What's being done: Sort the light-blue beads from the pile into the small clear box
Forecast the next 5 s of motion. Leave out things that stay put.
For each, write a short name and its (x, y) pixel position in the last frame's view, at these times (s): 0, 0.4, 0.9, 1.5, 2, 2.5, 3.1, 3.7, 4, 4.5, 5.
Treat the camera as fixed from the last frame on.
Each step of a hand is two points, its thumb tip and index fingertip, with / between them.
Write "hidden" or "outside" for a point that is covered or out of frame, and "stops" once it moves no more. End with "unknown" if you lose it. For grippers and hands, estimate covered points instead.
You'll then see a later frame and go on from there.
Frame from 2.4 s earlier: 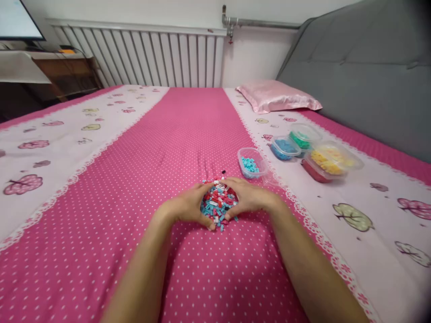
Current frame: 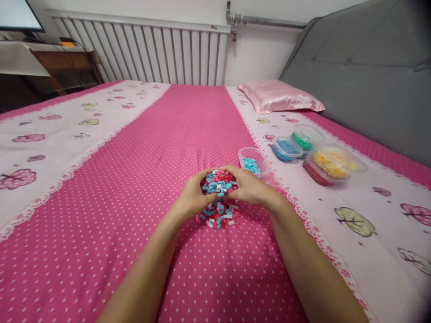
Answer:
pile of mixed red, white and blue beads: (219, 190) (220, 196) (215, 207) stops
handful of light-blue beads: hidden hidden hidden hidden hidden hidden (211, 187) (211, 188) (204, 189) (189, 186) (191, 187)
left hand: (219, 195)/(219, 173) (223, 190)/(219, 170) (208, 166)/(213, 165) (179, 169)/(188, 168) (180, 170)/(189, 168) (181, 170)/(189, 169) (203, 176)/(215, 173) (201, 174)/(216, 174) (195, 174)/(206, 172) (179, 173)/(187, 169) (182, 173)/(190, 170)
right hand: (225, 194)/(218, 177) (228, 184)/(218, 167) (230, 175)/(219, 167) (222, 180)/(213, 174) (222, 182)/(215, 179) (226, 174)/(219, 174) (220, 168)/(210, 159) (224, 158)/(220, 154) (226, 165)/(217, 157) (224, 190)/(215, 185) (225, 175)/(218, 168)

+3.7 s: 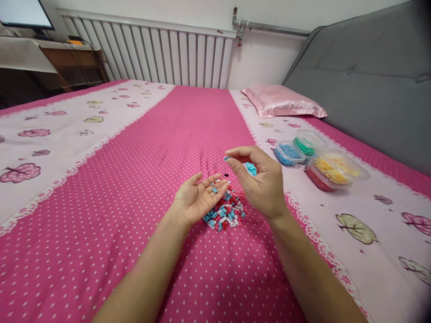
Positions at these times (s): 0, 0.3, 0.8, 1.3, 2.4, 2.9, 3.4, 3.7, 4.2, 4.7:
handful of light-blue beads: (214, 189) (207, 189) (192, 186) (195, 187) (190, 182) (190, 183) (190, 183) (191, 183) (205, 188) (207, 189)
left hand: (205, 174)/(219, 175) (199, 174)/(210, 173) (183, 172)/(192, 169) (186, 173)/(194, 171) (182, 172)/(190, 168) (181, 172)/(188, 168) (182, 172)/(189, 170) (183, 172)/(190, 170) (197, 174)/(209, 174) (199, 174)/(213, 175)
right hand: (230, 160)/(226, 155) (231, 166)/(222, 158) (227, 191)/(218, 186) (229, 176)/(221, 169) (216, 184)/(209, 177) (233, 190)/(227, 189) (220, 185)/(218, 182) (221, 185)/(218, 183) (247, 147)/(245, 139) (224, 163)/(220, 151)

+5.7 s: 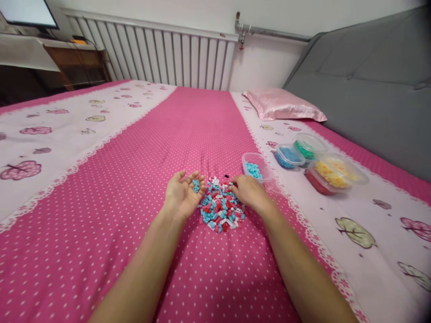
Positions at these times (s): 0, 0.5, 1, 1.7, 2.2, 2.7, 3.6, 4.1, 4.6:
handful of light-blue beads: (196, 186) (196, 185) (199, 187) (209, 189) (195, 186) stops
left hand: (187, 174)/(195, 172) (188, 174)/(196, 172) (191, 174)/(200, 172) (201, 175)/(213, 175) (187, 174)/(196, 173) stops
right hand: (231, 187)/(232, 188) (233, 187)/(231, 189) (225, 176)/(223, 174) (224, 168)/(220, 159) (224, 186)/(215, 183) (222, 194)/(210, 184) (223, 193)/(217, 191) (220, 194)/(214, 191) (220, 187)/(216, 183)

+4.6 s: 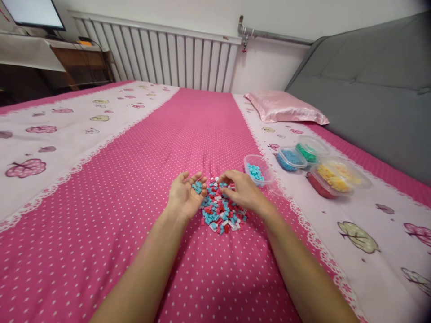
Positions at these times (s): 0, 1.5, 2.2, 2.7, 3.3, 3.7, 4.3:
left hand: (191, 175)/(199, 174) (198, 176)/(208, 176) (193, 175)/(199, 176) stops
right hand: (222, 188)/(218, 184) (232, 176)/(225, 171) (228, 200)/(220, 192) (228, 195)/(222, 192) (229, 194)/(221, 192) (227, 194)/(221, 192) (229, 188)/(224, 190)

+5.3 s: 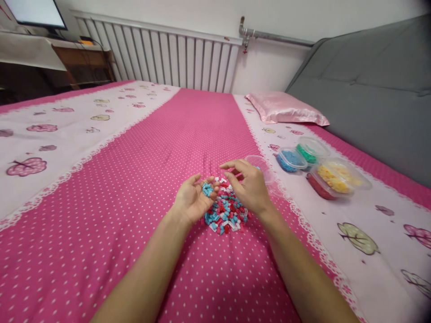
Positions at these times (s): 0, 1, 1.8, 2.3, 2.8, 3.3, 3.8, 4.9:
handful of light-blue beads: (207, 189) (200, 187) (209, 191) (212, 192) (210, 190) (195, 185) (194, 185) (200, 182)
left hand: (203, 177)/(212, 177) (196, 176)/(203, 175) (204, 178)/(213, 178) (208, 181)/(216, 179) (206, 179)/(213, 178) (191, 177)/(196, 174) (191, 177)/(196, 175) (194, 172)/(200, 171)
right hand: (227, 172)/(220, 169) (228, 196)/(220, 195) (233, 170)/(230, 166) (231, 170)/(227, 160) (235, 168)/(230, 158) (222, 187)/(213, 183) (220, 191)/(214, 190) (219, 172)/(214, 169)

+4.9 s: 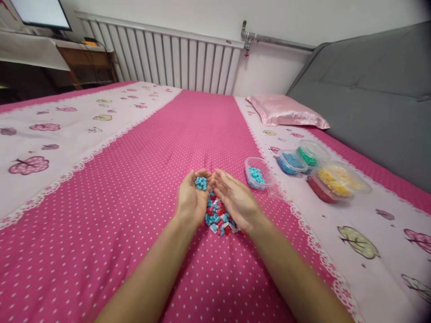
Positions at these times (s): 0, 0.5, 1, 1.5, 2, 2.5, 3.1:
handful of light-blue beads: (201, 183) (216, 192) (245, 174) (256, 174) stops
left hand: (195, 173)/(202, 172) (206, 169)/(223, 170) (188, 166)/(210, 161) (187, 163)/(203, 163) (192, 176)/(189, 169) (187, 234)/(172, 210) (103, 245)/(89, 218)
right hand: (221, 173)/(216, 170) (221, 182)/(214, 177) (253, 164)/(249, 163) (304, 151)/(279, 149) (253, 188)/(249, 172) (257, 225)/(262, 209) (417, 315)/(424, 298)

